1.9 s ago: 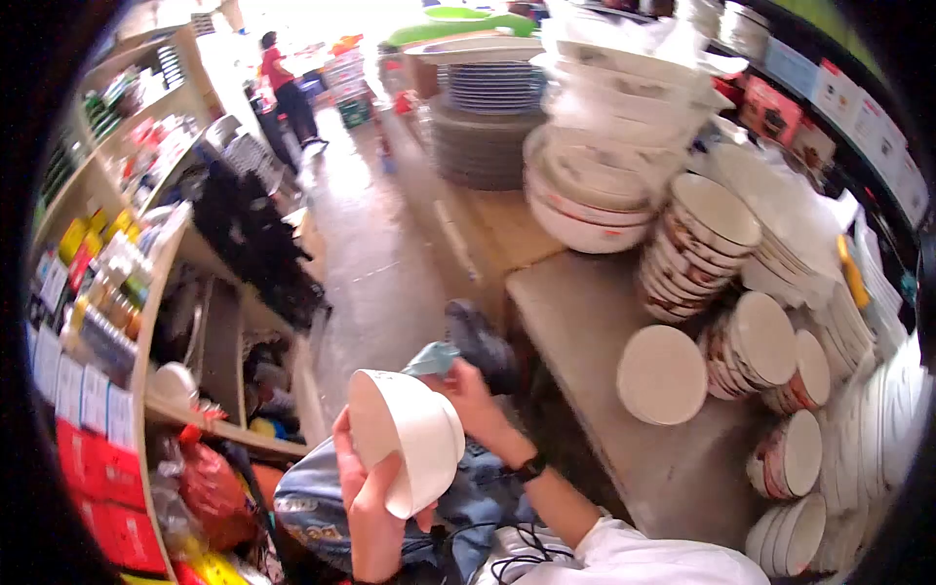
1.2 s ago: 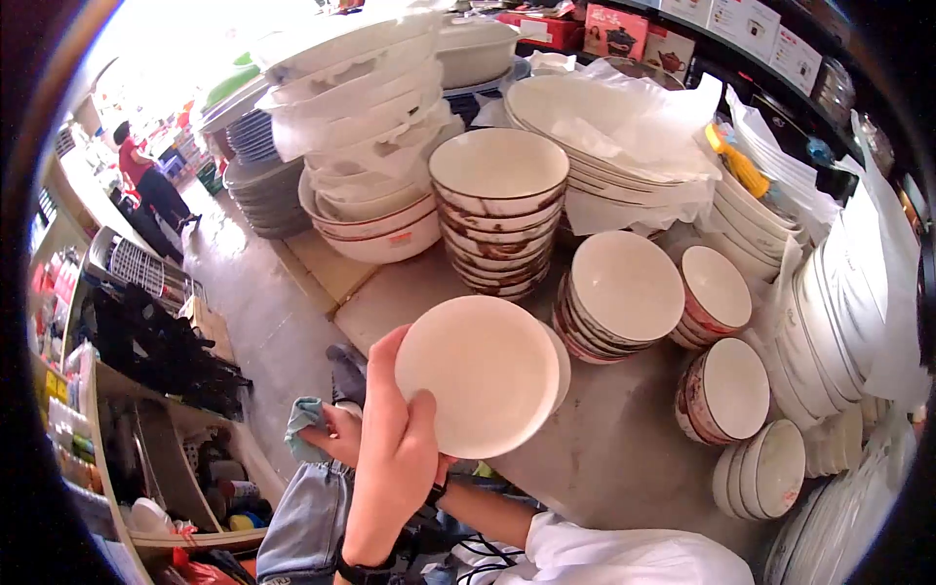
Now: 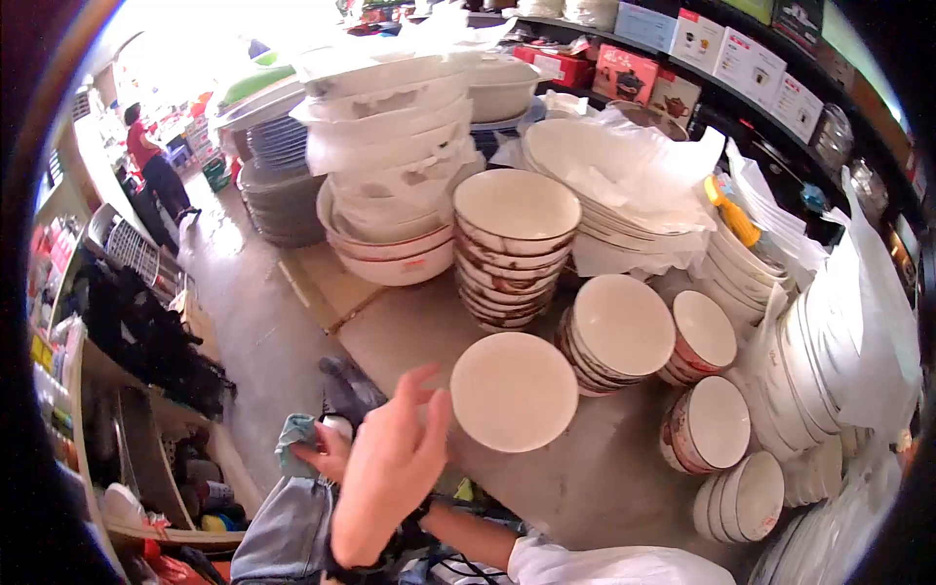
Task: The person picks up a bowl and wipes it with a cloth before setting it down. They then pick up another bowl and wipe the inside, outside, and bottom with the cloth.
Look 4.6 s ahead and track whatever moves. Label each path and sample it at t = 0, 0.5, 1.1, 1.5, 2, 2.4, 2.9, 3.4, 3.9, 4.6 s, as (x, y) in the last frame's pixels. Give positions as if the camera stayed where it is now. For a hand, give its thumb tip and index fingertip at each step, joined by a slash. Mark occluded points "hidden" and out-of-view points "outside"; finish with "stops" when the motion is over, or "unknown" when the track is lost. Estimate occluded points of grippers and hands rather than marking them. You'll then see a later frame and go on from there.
light blue-green cloth: (297, 442) (297, 448) (289, 454) (268, 453) (240, 457) (237, 457) (224, 461) (241, 461) stops
left hand: (440, 395)/(432, 374) (208, 469)/(212, 457) (208, 483)/(210, 477) (241, 466)/(243, 433) (225, 465)/(230, 452) (222, 464)/(228, 453) (210, 469)/(214, 458) (242, 473)/(232, 463) (233, 468)/(225, 459) (237, 466)/(225, 456)
right hand: (291, 449)/(290, 427) (293, 453)/(289, 442) (286, 453)/(287, 444) (274, 454)/(280, 438) (325, 556)/(326, 545) outside/(359, 580) (367, 505)/(374, 494) (87, 400)/(91, 400) unknown

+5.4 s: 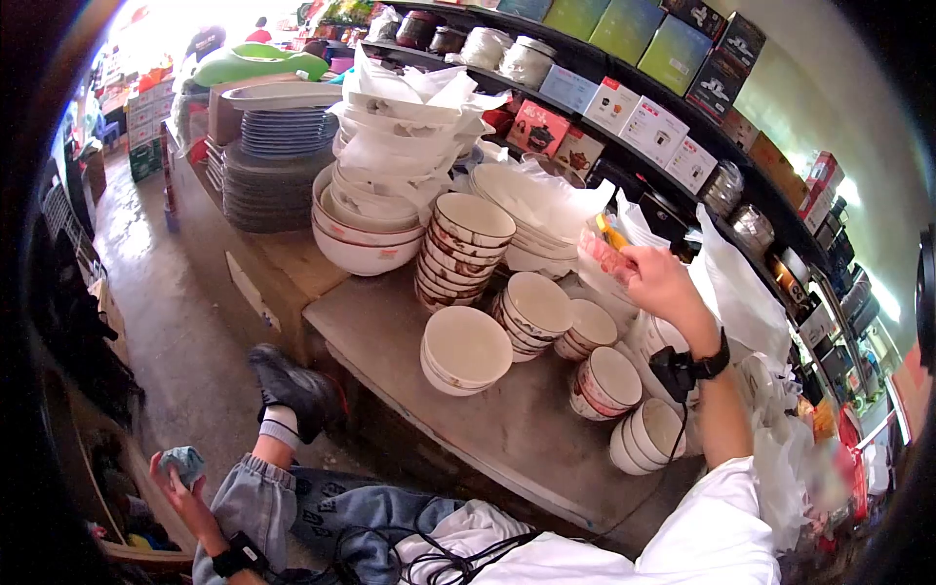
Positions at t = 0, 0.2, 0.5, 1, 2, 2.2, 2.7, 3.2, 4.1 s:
light blue-green cloth: (181, 465) (186, 462) (188, 464) hidden hidden (194, 451) hidden hidden (195, 419)
small red-patterned bowl: (604, 253) (561, 209) (244, 241) (117, 463) (164, 484) (176, 478) (191, 469) (206, 464) (187, 459)
left hand: (170, 462)/(158, 448) (177, 468)/(173, 455) (176, 464)/(177, 453) (138, 510)/(155, 467) (153, 500)/(157, 472) (153, 494)/(161, 470) (165, 479)/(179, 460) (181, 467)/(193, 454) (162, 464)/(172, 446)
right hand: (628, 271)/(623, 259) (586, 228)/(582, 209) (323, 284)/(300, 266) (146, 487)/(142, 480) (119, 337)/(134, 301) (151, 314)/(163, 288) (194, 440)/(185, 443) (214, 465)/(192, 449) (205, 412)/(196, 402)

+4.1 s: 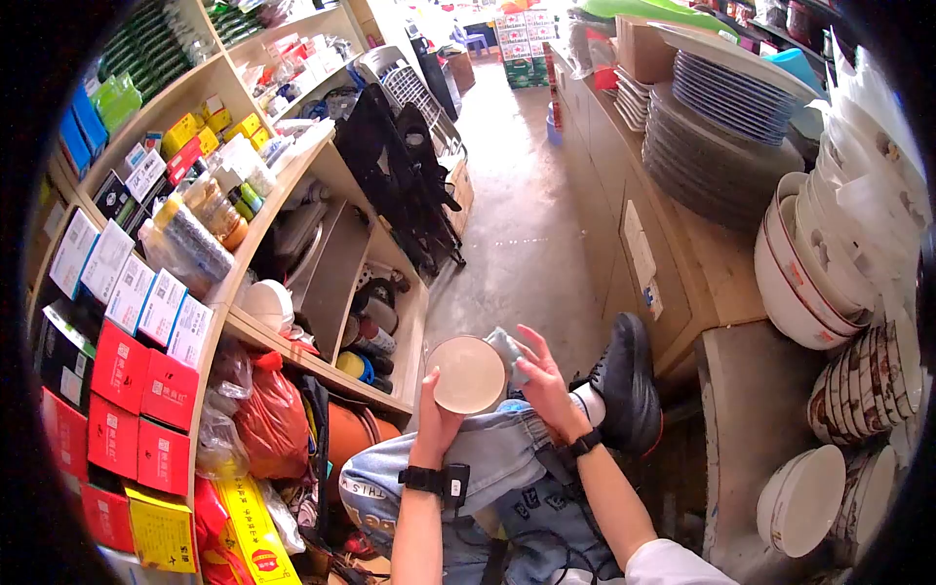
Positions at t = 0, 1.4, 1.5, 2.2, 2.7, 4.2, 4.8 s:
light blue-green cloth: (506, 351) (521, 357) (518, 359) (525, 350) hidden hidden hidden
small red-patterned bowl: (467, 374) (492, 377) (493, 378) (500, 368) stops
left hand: (433, 365)/(459, 353) (477, 370)/(478, 353) (475, 370)/(474, 351) (488, 367)/(479, 351) (477, 374)/(480, 351) (475, 365)/(477, 356) (484, 365)/(478, 355)
right hand: (523, 351)/(519, 336) (507, 374)/(500, 349) (506, 374)/(500, 351) (503, 366)/(502, 353) (500, 376)/(503, 351) (501, 370)/(502, 351) (512, 361)/(505, 349)

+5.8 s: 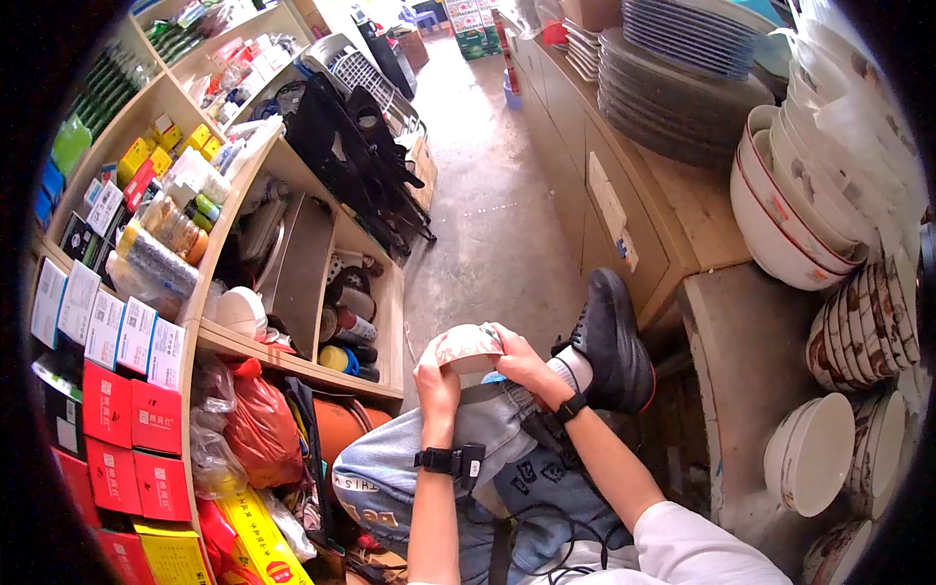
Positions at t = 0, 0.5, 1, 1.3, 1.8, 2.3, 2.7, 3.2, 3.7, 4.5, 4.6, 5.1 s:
left hand: (446, 346)/(445, 331) (468, 345)/(456, 331) (461, 341)/(458, 331) (441, 346)/(441, 320) (442, 342)/(441, 322) (462, 338)/(456, 332) (454, 337)/(453, 340) (457, 345)/(449, 330) (462, 347)/(452, 327) (456, 352)/(461, 315) (457, 346)/(460, 314) (467, 344)/(459, 326)

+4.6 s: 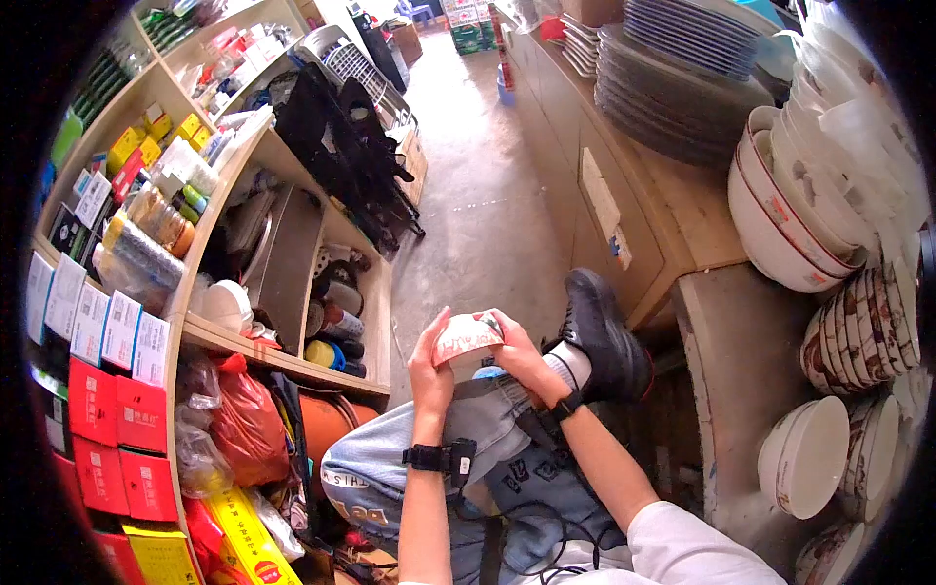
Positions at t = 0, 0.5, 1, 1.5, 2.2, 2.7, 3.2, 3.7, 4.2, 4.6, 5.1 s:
left hand: (446, 343)/(449, 310) (456, 341)/(448, 322) (436, 347)/(439, 318) (459, 337)/(444, 319) (442, 333)/(436, 318) (457, 343)/(450, 329) (434, 344)/(438, 317) (461, 341)/(452, 331) (435, 338)/(437, 324) stops

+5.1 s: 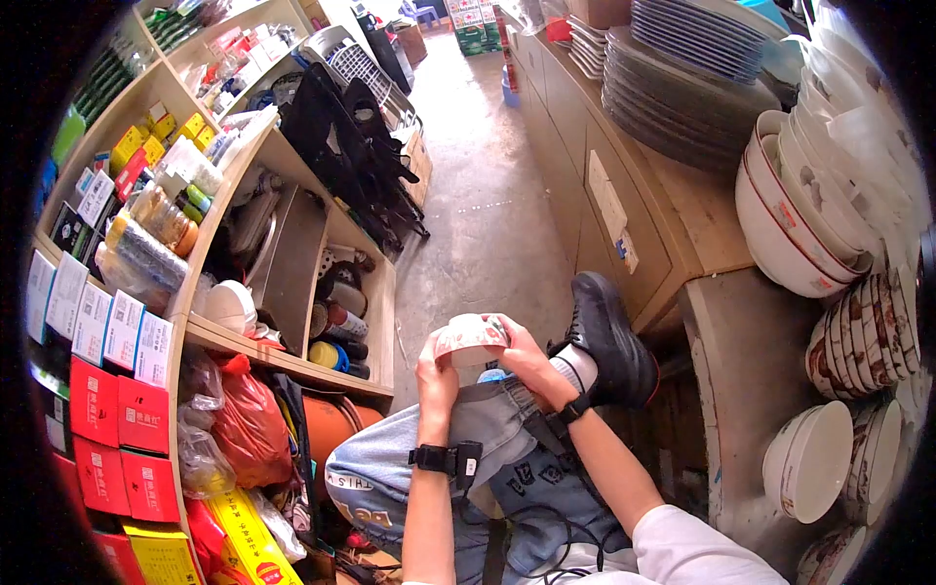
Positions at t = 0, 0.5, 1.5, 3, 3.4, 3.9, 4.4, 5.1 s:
small red-patterned bowl: (471, 339) (473, 334) (472, 340) (472, 339) (487, 351) (494, 334) (487, 346) (491, 339)
left hand: (450, 341)/(447, 325) (453, 340)/(439, 314) (452, 336)/(435, 311) (456, 350)/(466, 345) (465, 348)/(468, 343) (482, 349)/(468, 326) (466, 359)/(464, 325) (475, 345)/(461, 319)
right hand: (479, 335)/(478, 317) (488, 328)/(480, 314) (483, 329)/(481, 309) (518, 306)/(491, 285) (508, 313)/(486, 301) (513, 329)/(501, 293) (504, 337)/(490, 298) (515, 343)/(496, 292)

